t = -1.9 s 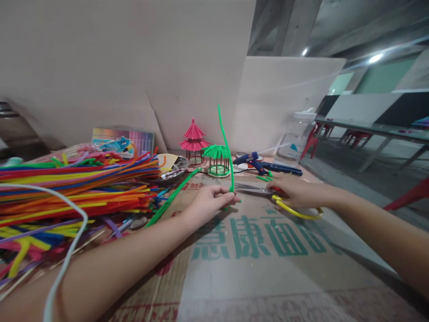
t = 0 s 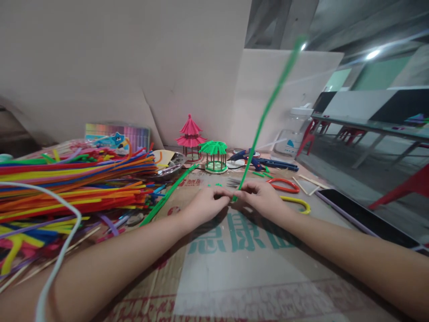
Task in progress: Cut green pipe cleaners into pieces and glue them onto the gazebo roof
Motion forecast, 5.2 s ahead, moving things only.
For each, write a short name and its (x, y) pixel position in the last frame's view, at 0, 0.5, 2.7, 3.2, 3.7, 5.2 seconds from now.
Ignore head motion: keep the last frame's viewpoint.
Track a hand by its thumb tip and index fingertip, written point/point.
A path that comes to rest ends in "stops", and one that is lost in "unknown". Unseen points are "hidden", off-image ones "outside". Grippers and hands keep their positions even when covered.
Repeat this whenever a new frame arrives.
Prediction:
long green pipe cleaner: (262, 120) (266, 131) (232, 142) (235, 143) (233, 115) (253, 139)
scissors with red and yellow handles: (276, 191) (276, 191) (277, 182) (274, 188) (271, 195) (270, 196)
short green pipe cleaner piece: (234, 199) hidden (226, 187) (228, 188) stops
left hand: (227, 199)/(237, 198) (238, 201)/(240, 205) (234, 192)/(234, 199) (234, 195)/(234, 201) stops
right hand: (234, 193)/(239, 199) (232, 192)/(239, 198) (277, 192)/(271, 188) unknown

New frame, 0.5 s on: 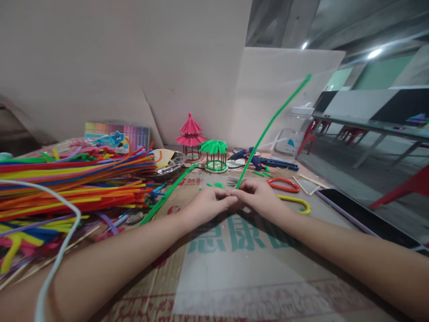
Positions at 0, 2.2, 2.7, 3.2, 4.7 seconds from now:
long green pipe cleaner: (266, 130) (232, 141) (235, 142) (233, 114) (253, 138)
scissors with red and yellow handles: (276, 191) (277, 181) (274, 188) (271, 194) (270, 195)
left hand: (238, 200)/(240, 204) (234, 191)/(234, 199) (234, 194)/(234, 200) stops
right hand: (232, 191)/(239, 198) (277, 192)/(271, 187) unknown

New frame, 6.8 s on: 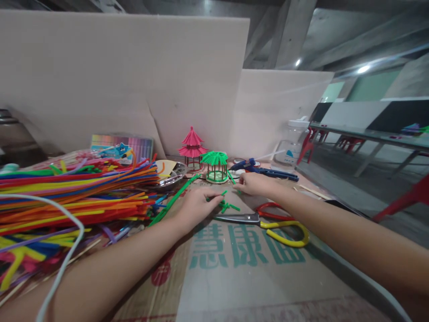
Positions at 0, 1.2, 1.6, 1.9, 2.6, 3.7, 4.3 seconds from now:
long green pipe cleaner: (232, 178) (254, 157) (242, 158) (240, 157) (226, 157) (237, 154) (240, 164)
left hand: (223, 197)/(224, 202) (234, 206)/(234, 213) (233, 207)/(233, 215) (233, 203)/(232, 213) (233, 207)/(234, 212) (234, 206)/(232, 212) (233, 207)/(228, 216)
right hand: (233, 187)/(241, 188) (234, 193)/(238, 197) (233, 197)/(237, 202) (232, 198)/(238, 204) (231, 202)/(234, 204) stops

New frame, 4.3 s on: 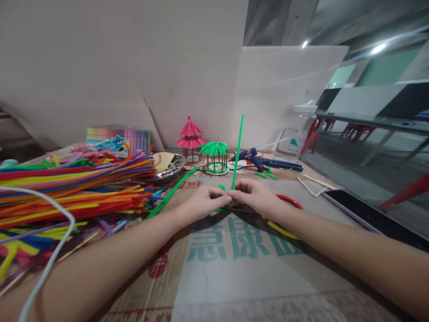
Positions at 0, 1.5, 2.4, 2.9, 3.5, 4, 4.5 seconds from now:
long green pipe cleaner: (239, 152) (238, 150) (226, 153) (215, 150) (225, 147) (238, 151) (239, 144)
scissors with red and yellow handles: (269, 220) (269, 220) (262, 212) (269, 209) (280, 191) (278, 200) (276, 201)
short green pipe cleaner piece: hidden hidden (226, 189) (220, 183) (226, 188) (232, 195) (232, 195)
left hand: (232, 198)/(227, 208) (233, 200)/(233, 205) (233, 194)/(229, 203) (229, 187)/(225, 196) (232, 195)/(229, 202) (235, 203)/(233, 208) (236, 203)/(234, 208)
right hand: (228, 193)/(235, 197) (229, 192)/(235, 195) (276, 218)/(254, 208) (269, 211)/(259, 205) (281, 202)/(268, 191) (275, 213)/(273, 208) (274, 215)/(274, 209)

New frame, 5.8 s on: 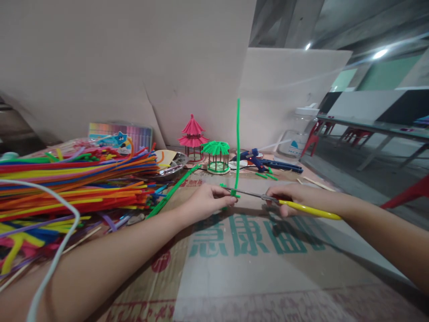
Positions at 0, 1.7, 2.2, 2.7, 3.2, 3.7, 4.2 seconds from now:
long green pipe cleaner: (239, 148) (242, 149) (241, 145) (236, 158) (234, 175) stops
scissors with red and yellow handles: (278, 201) hidden (278, 201) (278, 201) (277, 193) (264, 212) (263, 217)
short green pipe cleaner piece: (233, 193) (233, 193) (233, 194) (233, 193) (225, 186) (221, 187) (221, 188)
left hand: (237, 201)/(234, 206) (238, 201)/(234, 206) (238, 201)/(235, 207) (238, 201)/(234, 206) (228, 190)/(225, 199) (219, 187)/(221, 190) (213, 177)/(214, 171)

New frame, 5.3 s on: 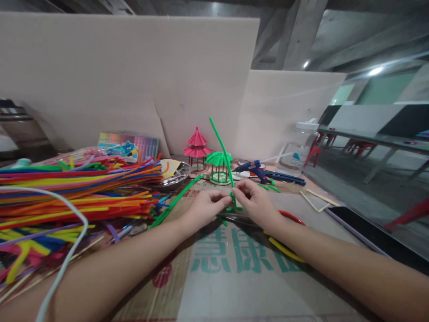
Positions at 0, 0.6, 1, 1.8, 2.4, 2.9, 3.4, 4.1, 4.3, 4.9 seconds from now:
long green pipe cleaner: (225, 155) (226, 154) (250, 156) (246, 156) (244, 156) (243, 158) stops

